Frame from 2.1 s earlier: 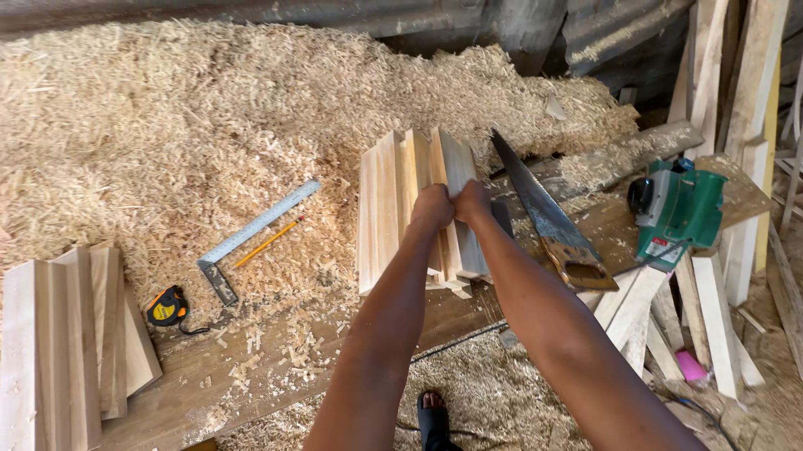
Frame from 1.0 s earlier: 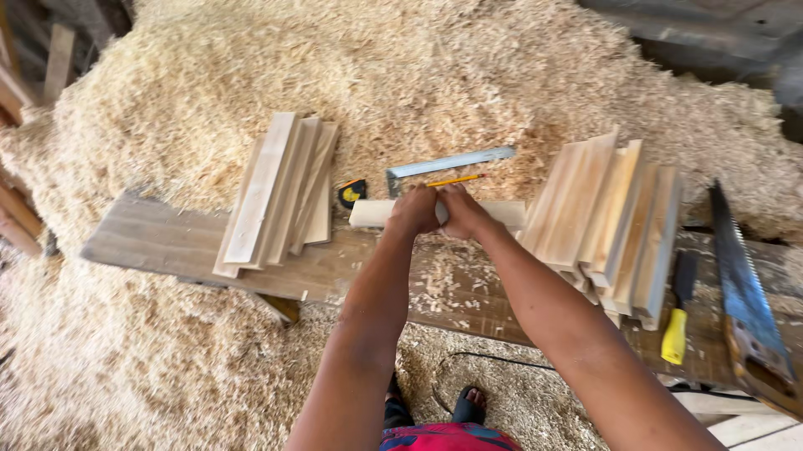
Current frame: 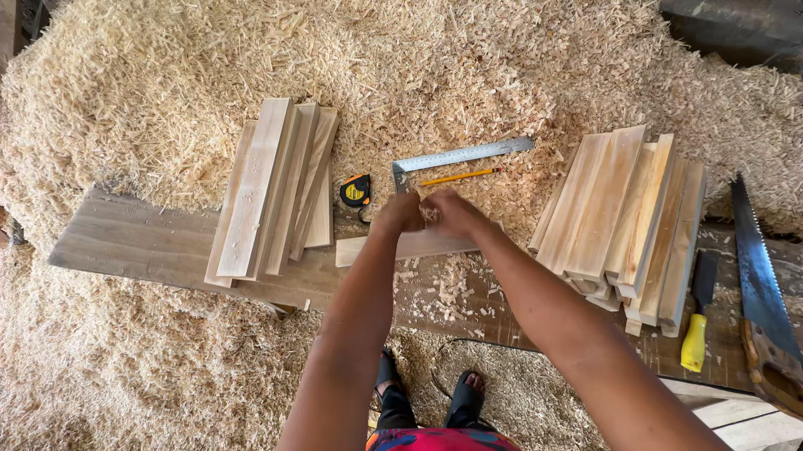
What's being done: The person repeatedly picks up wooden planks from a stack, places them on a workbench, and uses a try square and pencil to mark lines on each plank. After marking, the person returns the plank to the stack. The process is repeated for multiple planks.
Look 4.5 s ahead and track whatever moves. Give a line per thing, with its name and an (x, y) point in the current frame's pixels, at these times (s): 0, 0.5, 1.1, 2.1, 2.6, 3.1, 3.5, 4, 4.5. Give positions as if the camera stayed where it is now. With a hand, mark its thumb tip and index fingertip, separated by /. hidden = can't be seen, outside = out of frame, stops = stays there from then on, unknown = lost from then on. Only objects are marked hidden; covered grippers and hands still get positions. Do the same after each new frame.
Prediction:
metal try square: (460, 154) (461, 151) (460, 151) (480, 176) (484, 222) (498, 291) (494, 290) (507, 288) (505, 288)
yellow pencil: (459, 177) (458, 178) (458, 180) (497, 165) (490, 219) (520, 262) (521, 260) (527, 256) (520, 252)
left hand: (420, 225)/(416, 210) (415, 195)/(396, 185) (415, 198)/(391, 187) (402, 175)/(400, 169) (427, 186)/(435, 178) (442, 219)/(459, 209) (443, 219)/(463, 204) (482, 237)/(461, 205) (482, 239)/(460, 205)
right hand: (427, 233)/(423, 214) (449, 194)/(439, 174) (450, 200)/(439, 181) (472, 162)/(473, 149) (478, 216)/(479, 208) (501, 242)/(506, 234) (499, 238)/(508, 221) (499, 230)/(512, 214) (503, 238)/(501, 221)

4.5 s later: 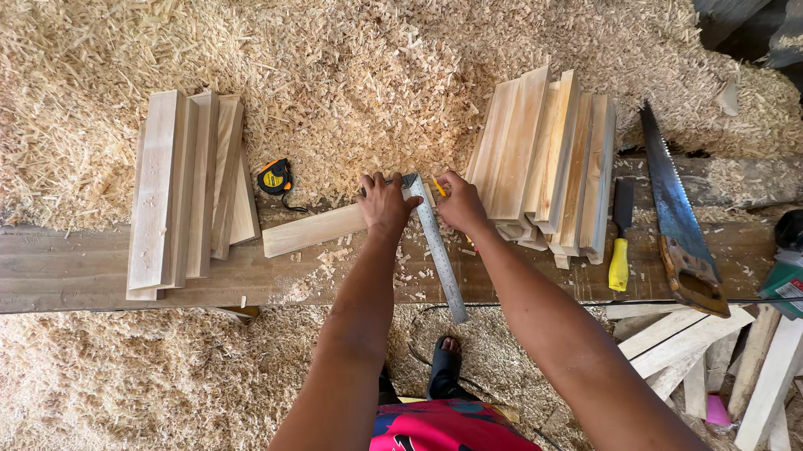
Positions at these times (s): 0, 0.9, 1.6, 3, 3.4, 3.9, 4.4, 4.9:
yellow pencil: (453, 210) (452, 215) (456, 218) (463, 224) (472, 218) (449, 195) (448, 196) (449, 203)
right hand: (443, 200)/(439, 184) (440, 207)/(430, 187) (437, 209)/(429, 189) (455, 216)/(438, 206) (447, 208)/(441, 202) (449, 202)/(432, 185) (446, 200)/(429, 184) (450, 208)/(433, 193)

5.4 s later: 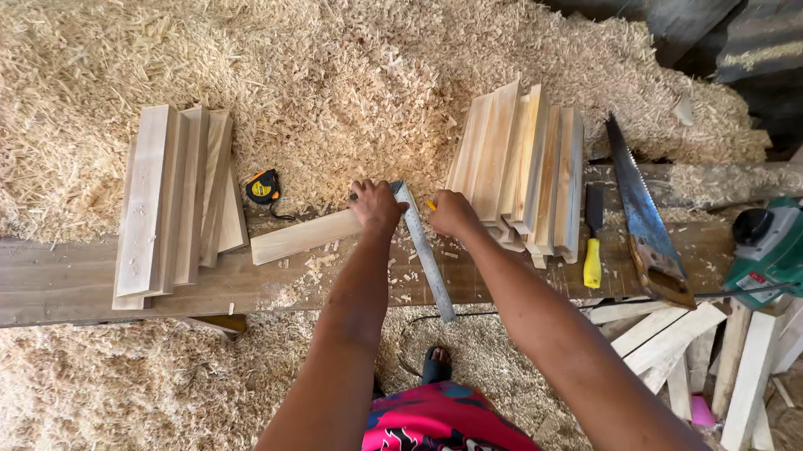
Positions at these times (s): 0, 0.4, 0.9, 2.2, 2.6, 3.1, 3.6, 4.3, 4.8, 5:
pale wooden plank: (336, 227) (336, 227) (336, 227) (336, 227) (336, 227) (336, 227) (340, 228) (300, 183) (112, 173) (85, 192)
metal try square: (425, 253) (425, 254) (423, 255) (374, 155) (375, 163) stops
yellow pencil: (442, 215) (427, 235) (415, 221) (367, 155) (370, 162) (362, 162) stops
left hand: (408, 210)/(384, 192) (409, 211)/(385, 192) (410, 210)/(386, 192) (346, 189)/(319, 177) (348, 194)/(320, 179) (339, 207)/(322, 175) (363, 241)/(358, 206) (337, 178)/(332, 159) (192, 154)/(171, 138) (165, 168)/(145, 156)
right hand: (438, 220)/(434, 209) (422, 216)/(425, 211) (410, 229)/(421, 219) (376, 168)/(367, 167) (372, 175)/(365, 170) (363, 196)/(356, 182) (371, 240)/(365, 206) (357, 169)/(332, 144) (198, 135)/(163, 127) (163, 147)/(132, 145)

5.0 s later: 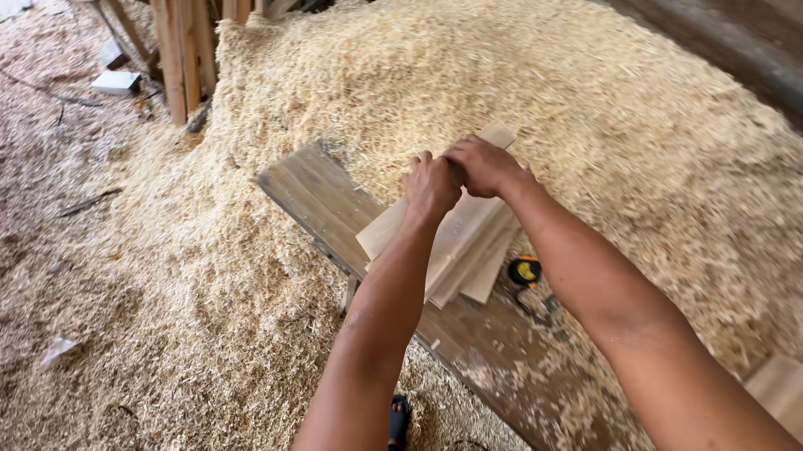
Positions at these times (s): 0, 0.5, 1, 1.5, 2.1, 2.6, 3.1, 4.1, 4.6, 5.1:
pale wooden plank: (435, 190) (421, 202) (424, 216) (417, 219) (420, 212) stops
yellowish wooden plank: outside outside outside outside outside outside outside outside (610, 352) (554, 355)
left hand: (452, 190)/(446, 171) (447, 209)/(433, 191) (449, 220)/(431, 207) (445, 208)/(436, 189) (570, 248)/(571, 226) (700, 380)/(711, 363) (722, 437)/(728, 427) (720, 396)/(762, 379) (552, 336)/(565, 321) (508, 352)/(528, 324)
right hand: (465, 176)/(448, 160) (448, 197)/(433, 183) (448, 212)/(434, 197) (445, 197)/(438, 187) (580, 247)/(581, 227) (722, 389)/(728, 365) (734, 447)/(758, 434) (735, 408)/(739, 405) (583, 356)/(575, 332) (529, 360)/(541, 322)

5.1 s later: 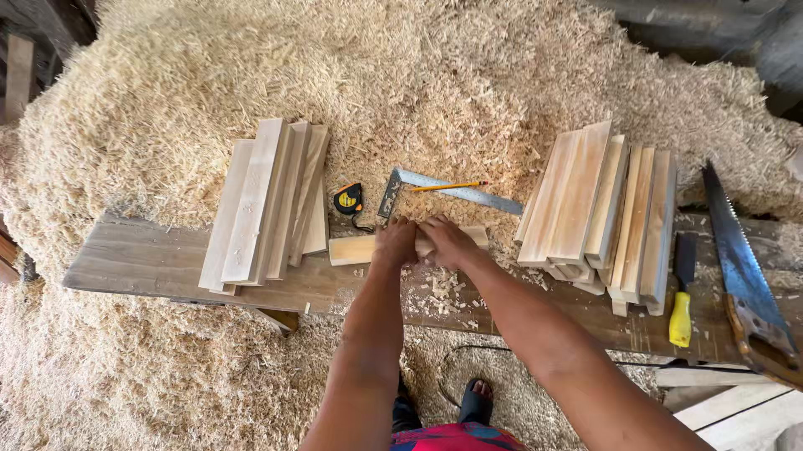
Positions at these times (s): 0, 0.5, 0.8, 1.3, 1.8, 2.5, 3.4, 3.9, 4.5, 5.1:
metal try square: (459, 190) (459, 190) (459, 190) (457, 196) (454, 195) (464, 221) (476, 292) stops
yellow pencil: (448, 187) (448, 187) (448, 187) (449, 187) (449, 190) (463, 218) (479, 283) (501, 270) (510, 258) (511, 256)
left hand: (412, 264)/(415, 233) (424, 270)/(413, 231) (413, 256)/(422, 235) (408, 204)/(389, 186) (393, 210)/(383, 201) (415, 196)/(416, 183) (461, 238)/(447, 220) (464, 241)/(449, 221) stops
right hand: (430, 259)/(421, 224) (425, 267)/(423, 226) (421, 260)/(423, 229) (454, 203)/(450, 192) (458, 205)/(450, 191) (464, 233)/(470, 226) (468, 284)/(476, 277) (490, 281)/(484, 274) (489, 252)/(497, 251) (495, 248)/(491, 244)

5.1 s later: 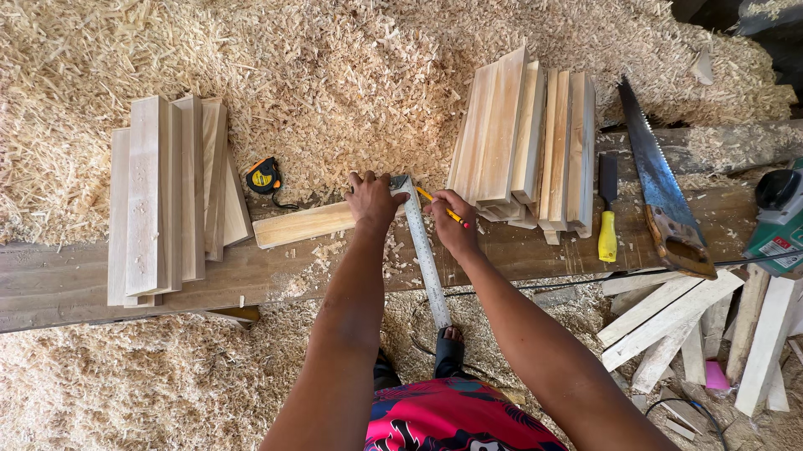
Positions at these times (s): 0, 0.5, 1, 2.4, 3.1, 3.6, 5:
yellowish wooden plank: (334, 218) (334, 218) (334, 218) (334, 218) (343, 217) (288, 184) (139, 213)
metal try square: (424, 252) (424, 252) (424, 254) (425, 250) (427, 237) (380, 166) (221, 178)
yellow pencil: (443, 208) (440, 209) (449, 223) (431, 208) (440, 229) (394, 155) (239, 163)
left hand: (408, 201)/(388, 181) (409, 201)/(388, 183) (408, 200)/(389, 182) (410, 198)/(391, 182) (371, 223)/(374, 192) (342, 163)/(331, 137) (202, 178)/(166, 176)
right hand: (435, 201)/(431, 197) (432, 202)/(427, 201) (441, 214)/(440, 220) (419, 223)/(440, 215) (425, 216)/(418, 211) (382, 144)/(375, 141) (219, 151)/(223, 156)

